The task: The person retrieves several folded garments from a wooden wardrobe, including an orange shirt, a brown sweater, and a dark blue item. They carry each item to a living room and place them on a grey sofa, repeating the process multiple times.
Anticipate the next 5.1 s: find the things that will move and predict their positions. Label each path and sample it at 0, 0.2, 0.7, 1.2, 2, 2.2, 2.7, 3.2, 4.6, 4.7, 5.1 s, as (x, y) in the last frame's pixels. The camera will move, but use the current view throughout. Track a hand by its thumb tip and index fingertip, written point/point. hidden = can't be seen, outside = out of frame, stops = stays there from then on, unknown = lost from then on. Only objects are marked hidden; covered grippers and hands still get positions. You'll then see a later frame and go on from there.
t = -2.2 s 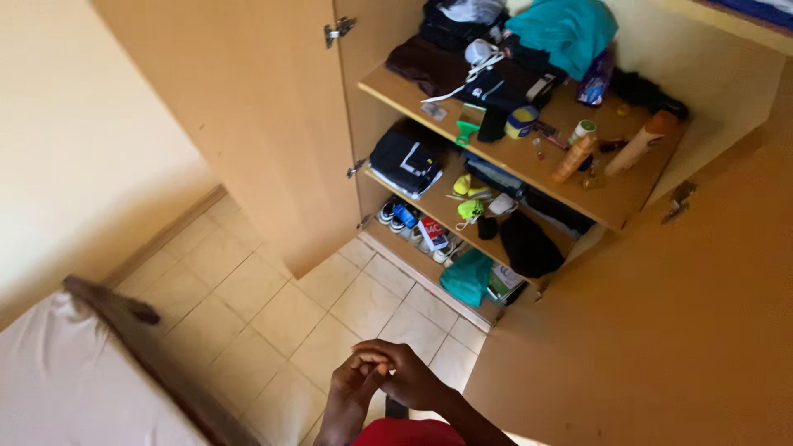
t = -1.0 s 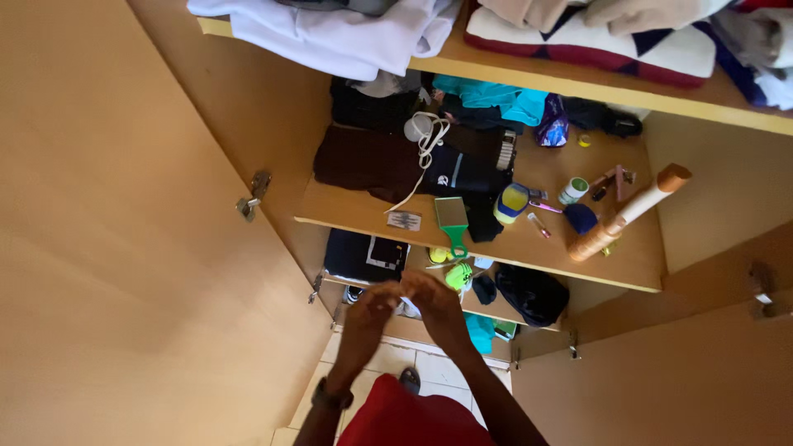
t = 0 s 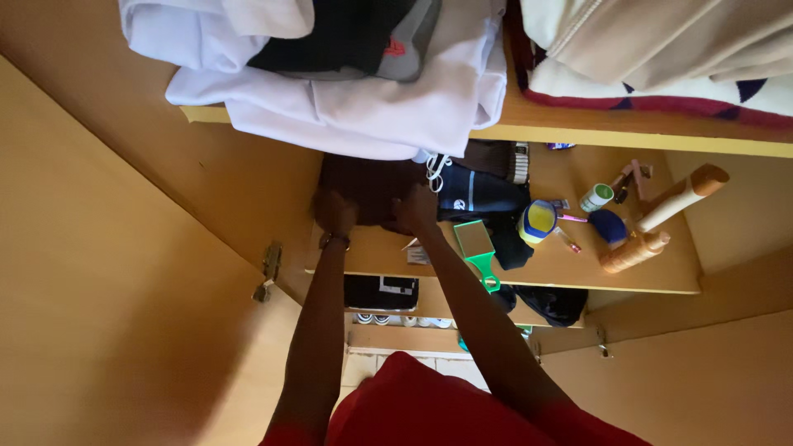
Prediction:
brown folded garment: (372, 192) (374, 196) (366, 203) (362, 196) (520, 404) outside outside outside outside outside outside
left hand: (352, 189)/(337, 184) (350, 189)/(340, 181) (337, 191)/(324, 192) (333, 201)/(315, 193) (474, 362)/(491, 343) outside/(587, 442) outside outside outside outside outside
right hand: (394, 202)/(411, 199) (395, 199)/(412, 198) (386, 197)/(396, 188) (395, 186)/(397, 165) (577, 440)/(577, 403) outside outside outside outside outside outside

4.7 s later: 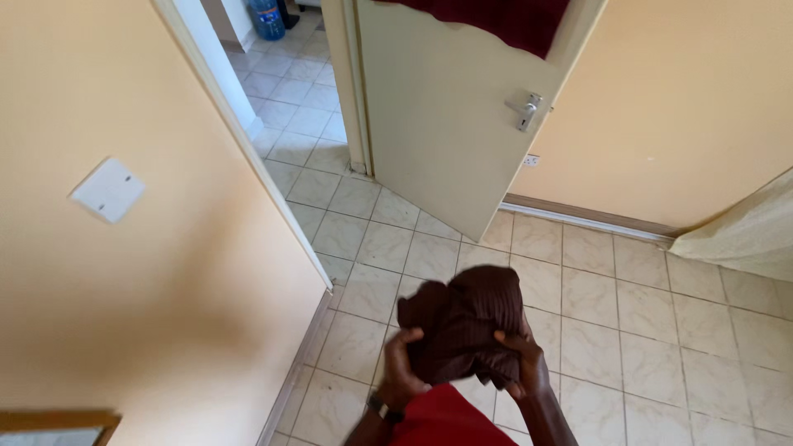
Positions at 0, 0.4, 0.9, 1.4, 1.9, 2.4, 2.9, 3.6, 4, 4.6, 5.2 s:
brown folded garment: (463, 326) (400, 214) (354, 108) (301, 44) outside outside outside outside outside outside outside
left hand: (416, 330)/(442, 316) (371, 215)/(387, 212) (336, 113)/(339, 113) (286, 51)/(285, 54) outside outside outside outside outside outside outside
right hand: (497, 333)/(494, 295) (436, 219)/(435, 204) (380, 105)/(381, 101) (325, 36)/(321, 37) outside outside outside outside outside outside outside

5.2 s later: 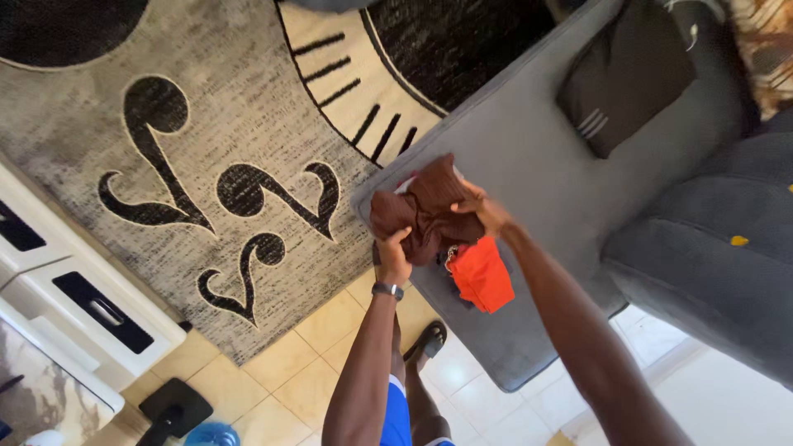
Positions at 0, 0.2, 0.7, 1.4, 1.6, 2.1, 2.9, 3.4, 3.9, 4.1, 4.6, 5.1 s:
left hand: (406, 225)/(399, 215) (408, 227)/(395, 221) (447, 318)/(450, 300) outside outside outside outside outside outside outside outside outside
right hand: (454, 207)/(448, 173) (460, 188)/(456, 161) (442, 336)/(452, 309) outside outside outside outside outside outside outside outside outside

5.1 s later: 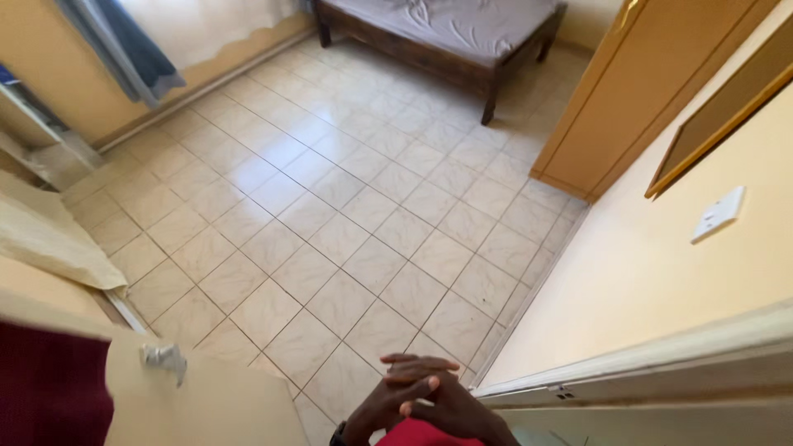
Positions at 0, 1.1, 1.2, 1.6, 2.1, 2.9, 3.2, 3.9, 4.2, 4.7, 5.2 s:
left hand: (438, 377)/(454, 366) (420, 93)/(428, 103) (423, 76)/(431, 88) (449, 33)/(455, 36) outside outside outside outside outside outside outside
right hand: (403, 412)/(390, 381) (401, 105)/(400, 101) (403, 92)/(406, 86) (435, 40)/(450, 33) outside outside outside outside outside outside outside

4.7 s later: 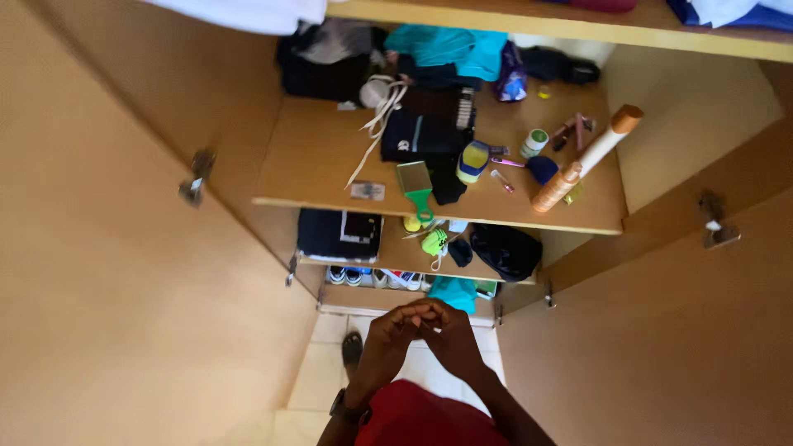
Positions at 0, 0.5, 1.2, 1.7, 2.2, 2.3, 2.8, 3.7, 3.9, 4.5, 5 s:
navy garment with light blue stripe: (421, 136) (421, 136) (421, 136) (421, 136) (421, 136) (421, 136) (421, 136) (421, 136) (421, 136) (411, 133) (412, 99)
green hand mirror: (416, 187) (416, 187) (416, 187) (412, 181) (420, 189) (420, 192) (419, 192) (469, 188) (469, 181) (471, 172) (471, 172)
yellow and blue jar: (472, 161) (472, 161) (472, 161) (472, 161) (472, 161) (472, 161) (473, 162) (525, 158) stops
left hand: (418, 320)/(428, 309) (359, 235)/(370, 224) (340, 231)/(354, 223) (342, 227)/(356, 220) (411, 229)/(416, 232) (420, 224)/(423, 231) (420, 215)/(426, 224) (466, 210)/(467, 224) (469, 209)/(464, 223) (417, 231)/(413, 243) (370, 204)/(386, 199)
right hand: (413, 319)/(409, 310) (389, 193)/(393, 180) (415, 153)/(407, 130) (401, 195)/(407, 184) (437, 175)/(475, 163) (437, 168)/(484, 158) (457, 166)/(494, 159) (508, 165)/(542, 152) (494, 163)/(516, 143) (415, 151)/(410, 139) (419, 128)/(414, 110)

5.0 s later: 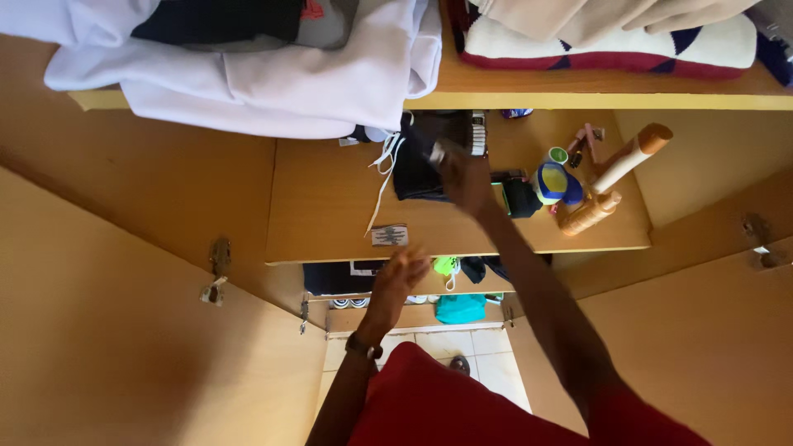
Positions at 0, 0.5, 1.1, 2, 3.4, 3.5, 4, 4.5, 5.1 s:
navy garment with light blue stripe: (430, 139) (434, 285) (586, 444) outside outside outside outside outside outside
left hand: (401, 261)/(414, 249) (419, 315)/(419, 285) (567, 444)/(571, 418) outside outside outside outside outside outside
right hand: (442, 171)/(436, 152) (457, 303)/(477, 282) outside outside outside outside outside outside outside

